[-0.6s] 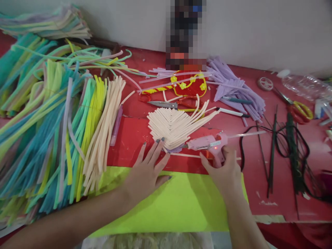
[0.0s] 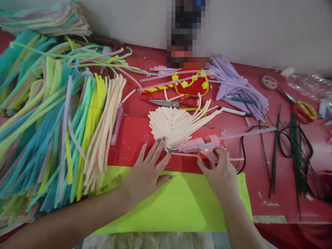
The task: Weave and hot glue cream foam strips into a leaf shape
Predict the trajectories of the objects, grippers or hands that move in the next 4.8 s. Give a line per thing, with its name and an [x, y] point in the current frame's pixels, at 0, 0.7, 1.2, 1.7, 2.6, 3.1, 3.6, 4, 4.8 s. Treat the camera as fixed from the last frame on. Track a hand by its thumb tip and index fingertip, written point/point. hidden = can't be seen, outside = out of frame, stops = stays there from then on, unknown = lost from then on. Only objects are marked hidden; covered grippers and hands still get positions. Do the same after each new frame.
pink hot glue gun: [204, 146] [205, 146] [207, 146] [211, 146] [217, 146] [220, 145] [221, 145] [236, 142] [251, 140]
right hand: [199, 156]/[210, 150] [201, 157]/[210, 151] [203, 157]/[212, 152] [206, 157]/[216, 153] [211, 157]/[222, 152] [213, 157]/[224, 152] [214, 156]/[224, 152] [224, 152]/[243, 150] [207, 157]/[205, 152]

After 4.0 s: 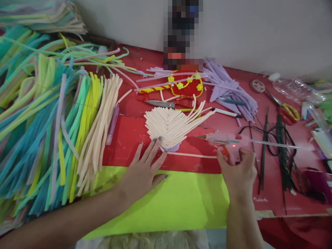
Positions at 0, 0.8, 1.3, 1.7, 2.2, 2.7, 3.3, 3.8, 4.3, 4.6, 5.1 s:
pink hot glue gun: [228, 142] [241, 139] stops
single cream fuzzy strip: [201, 156] [200, 155] [200, 147] [199, 142] [199, 138] [200, 135] [200, 135] [199, 134] [200, 134] [200, 134] [194, 134]
right hand: [217, 151]/[235, 149] [201, 156]/[199, 151] [201, 150]/[195, 150] [203, 145]/[195, 144] [204, 143]/[193, 143] [203, 141]/[191, 141] [203, 141]/[191, 141] [202, 140]/[190, 141] [203, 140]/[189, 140] [204, 140]/[190, 140] [195, 144]/[186, 138]

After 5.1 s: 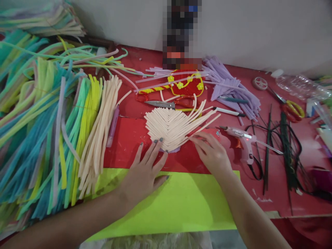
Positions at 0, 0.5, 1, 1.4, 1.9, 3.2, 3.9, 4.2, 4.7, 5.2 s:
right hand: [196, 144]/[187, 139] [178, 163]/[178, 146] [175, 169]/[176, 149] [175, 169]/[175, 149] [175, 168]/[174, 149] [175, 168]/[172, 151] unknown

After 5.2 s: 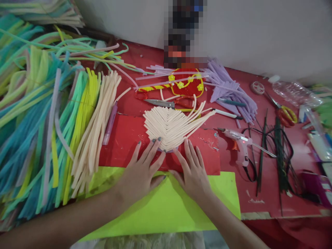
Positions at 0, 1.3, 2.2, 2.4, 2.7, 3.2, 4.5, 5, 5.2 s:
right hand: [172, 168]/[175, 148] [176, 166]/[179, 146] [173, 167]/[173, 150] [174, 167]/[175, 149] [175, 165]/[175, 148] [175, 166]/[175, 147] [188, 161]/[183, 146] [188, 142]/[183, 141] [188, 142]/[182, 142]

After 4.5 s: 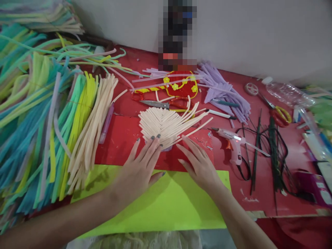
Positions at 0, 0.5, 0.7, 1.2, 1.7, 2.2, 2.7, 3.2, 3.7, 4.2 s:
left hand: [163, 169]/[160, 147] [172, 169]/[170, 148] [171, 169]/[170, 148] [171, 167]/[170, 147] [171, 168]/[170, 147] [171, 168]/[169, 148] [171, 169]/[171, 148] [171, 169]/[165, 147] [172, 171]/[166, 149] [169, 166]/[165, 145]
right hand: [181, 159]/[176, 145] [181, 141]/[176, 140] [181, 141]/[176, 141] [181, 141]/[175, 141] [180, 141]/[176, 142] [177, 142]/[176, 139] stops

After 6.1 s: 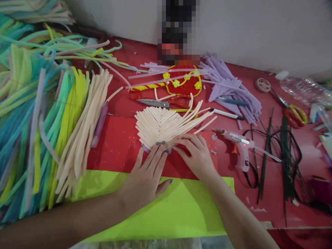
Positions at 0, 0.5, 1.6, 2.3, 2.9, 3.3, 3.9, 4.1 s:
left hand: [170, 177]/[166, 153] [170, 176]/[166, 153] [167, 169]/[161, 144] [171, 176]/[169, 153] [172, 180]/[167, 153] [172, 179]/[166, 153] stops

